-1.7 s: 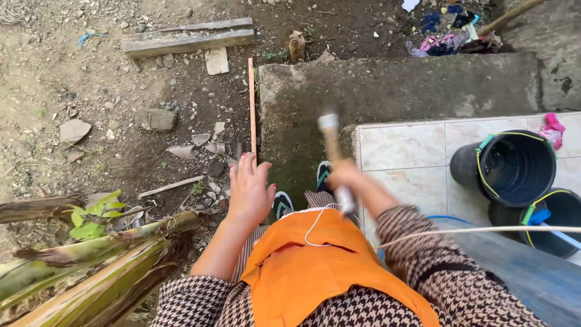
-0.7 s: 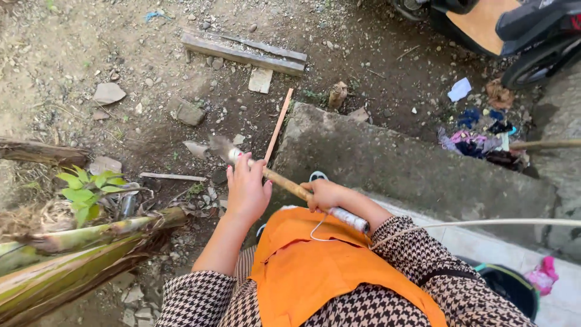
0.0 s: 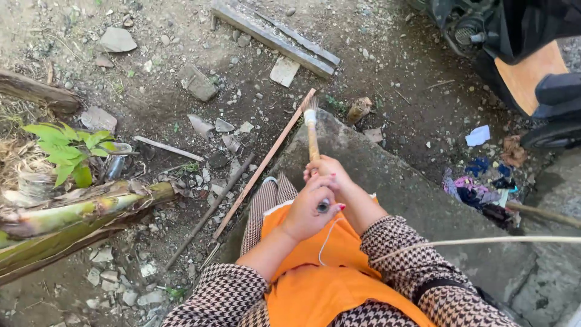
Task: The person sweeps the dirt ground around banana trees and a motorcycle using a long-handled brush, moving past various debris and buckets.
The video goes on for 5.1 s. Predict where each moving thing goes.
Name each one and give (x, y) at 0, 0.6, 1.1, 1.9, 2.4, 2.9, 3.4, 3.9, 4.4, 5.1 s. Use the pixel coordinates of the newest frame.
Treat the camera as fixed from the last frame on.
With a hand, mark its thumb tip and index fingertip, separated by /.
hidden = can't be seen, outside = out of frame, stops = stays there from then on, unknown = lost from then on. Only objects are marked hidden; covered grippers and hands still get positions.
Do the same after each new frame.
wooden-handled broom: (313, 150) (255, 148) (274, 119) (295, 84) (290, 85) (283, 90) (293, 95) (272, 101) (230, 124) (245, 167)
left hand: (342, 208)/(331, 204) (275, 193)/(261, 190) (292, 170)/(288, 162) (311, 98)/(300, 99) (303, 106)/(295, 105) (302, 118)/(294, 116) (294, 119)/(292, 113) (279, 122)/(279, 117) (252, 155)/(242, 140) (225, 198)/(214, 183)
right hand: (309, 164)/(311, 162) (258, 170)/(260, 167) (276, 143)/(278, 142) (293, 106)/(294, 109) (286, 111)/(287, 113) (285, 112)/(287, 115) (290, 117)/(292, 118) (274, 126)/(276, 126) (254, 153)/(243, 137) (274, 178)/(267, 171)

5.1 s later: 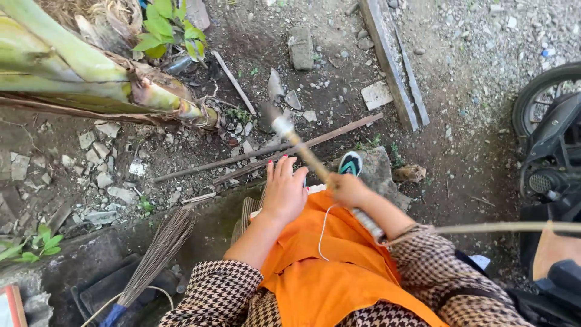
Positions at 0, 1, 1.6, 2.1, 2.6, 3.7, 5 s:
wooden-handled broom: (315, 164) (413, 79) (409, 57) (421, 35) outside outside outside
left hand: (305, 190)/(305, 171) (360, 155)/(358, 137) (394, 127)/(393, 108) (398, 78)/(403, 59) outside outside outside
right hand: (335, 193)/(330, 182) (417, 122)/(423, 112) (423, 101)/(421, 79) (425, 80)/(429, 60) (408, 30)/(411, 14) outside outside

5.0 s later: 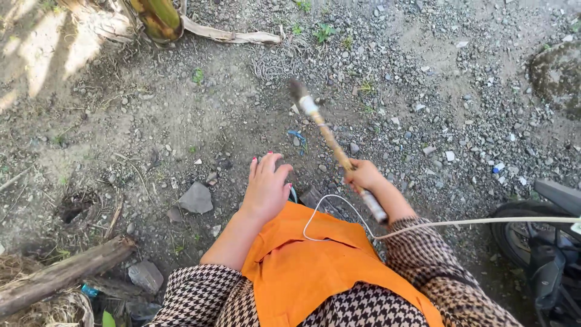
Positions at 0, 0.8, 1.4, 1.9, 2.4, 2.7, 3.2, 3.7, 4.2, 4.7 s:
wooden-handled broom: (335, 147) (341, 129) (324, 132) (322, 136) (310, 103) (324, 91) (413, 47) (394, 48) outside (471, 70)
left hand: (287, 187)/(290, 169) (277, 176)/(279, 160) (276, 176)/(278, 159) (273, 175)/(274, 158) (259, 160)/(257, 143) (269, 142)/(265, 125) (363, 58)/(369, 39) (403, 31)/(419, 16) (448, 10)/outside (462, 48)/(466, 39)
right hand: (346, 181)/(341, 165) (338, 153)/(340, 151) (325, 161)/(329, 157) (331, 167)/(330, 158) (325, 129)/(321, 118) (324, 116)/(325, 106) (415, 81)/(412, 72) (383, 85)/(378, 81) (433, 28)/(429, 19) (449, 83)/(452, 90)

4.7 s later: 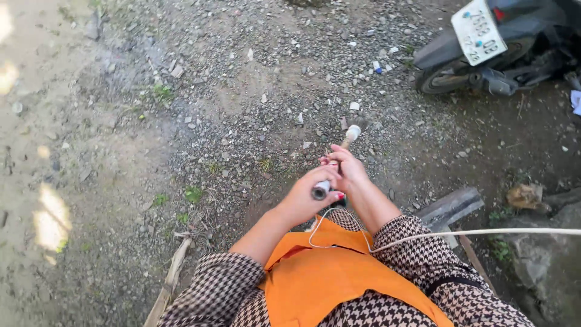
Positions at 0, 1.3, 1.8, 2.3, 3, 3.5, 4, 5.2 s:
wooden-handled broom: (340, 154) (410, 38) (409, 8) outside (378, 18) (383, 4) (416, 11) (350, 54)
small blue bottle cap: (379, 70) (379, 70) (379, 70) (379, 70) (379, 70) (379, 70) (379, 70) (234, 77)
left hand: (340, 197)/(333, 189) (458, 71)/(449, 57) (439, 22)/(431, 13) outside outside (399, 0)/outside (414, 21)/(403, 5) (391, 82)/(379, 74)
right hand: (330, 155)/(332, 145) (387, 66)/(386, 63) (388, 36)/(392, 37) (364, 24)/(359, 24) (396, 27)/(380, 25) (387, 23)/(386, 23) (440, 32)/(431, 28) (385, 62)/(367, 57)

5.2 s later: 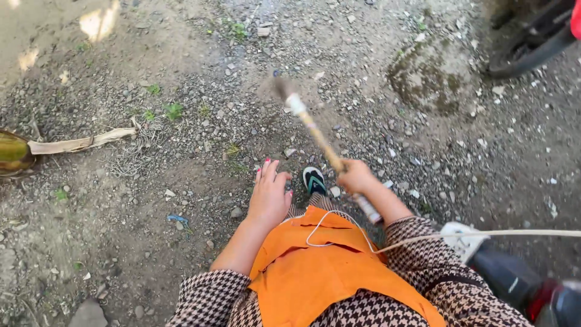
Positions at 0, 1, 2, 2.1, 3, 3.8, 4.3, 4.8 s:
wooden-handled broom: (325, 147) (319, 77) (206, 122) (175, 119) (71, 166) (29, 161) outside outside
small blue bottle cap: (276, 74) (74, 233) stops
left hand: (289, 194)/(288, 178) (285, 140)/(284, 130) (225, 139)/(219, 125) (214, 140)/(191, 111) (84, 163)/(74, 168) (12, 146)/(4, 147) outside outside
right hand: (339, 182)/(336, 164) (330, 109)/(328, 98) (248, 133)/(238, 130) (226, 129)/(225, 131) (104, 168)/(112, 175) (76, 169)/(81, 169) (48, 229)/(52, 224) outside/(6, 283)

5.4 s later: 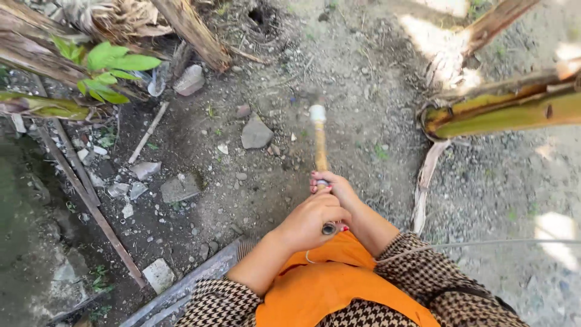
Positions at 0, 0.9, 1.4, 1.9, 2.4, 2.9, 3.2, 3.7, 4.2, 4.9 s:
wooden-handled broom: (321, 159) (342, 111) (337, 95) (280, 131) (177, 180) (204, 153) (194, 178) (147, 156) (97, 166) (28, 141)
small blue bottle cap: (292, 99) (202, 111) stops
left hand: (340, 230)/(345, 223) (342, 166)/(347, 142) (302, 161)/(300, 143) (248, 191)/(244, 174) (174, 234)/(169, 217) (157, 243)/(150, 228) (150, 222)/(143, 207) (131, 219)/(118, 208) (60, 249)/(47, 241) (9, 279)/outside
right hand: (314, 174)/(316, 177) (333, 131)/(336, 127) (337, 119)/(337, 112) (307, 166)/(297, 146) (206, 214)/(201, 190) (228, 180)/(225, 168) (227, 190)/(214, 174) (189, 167)/(174, 150) (118, 171)/(113, 161) (58, 154)/(59, 144)

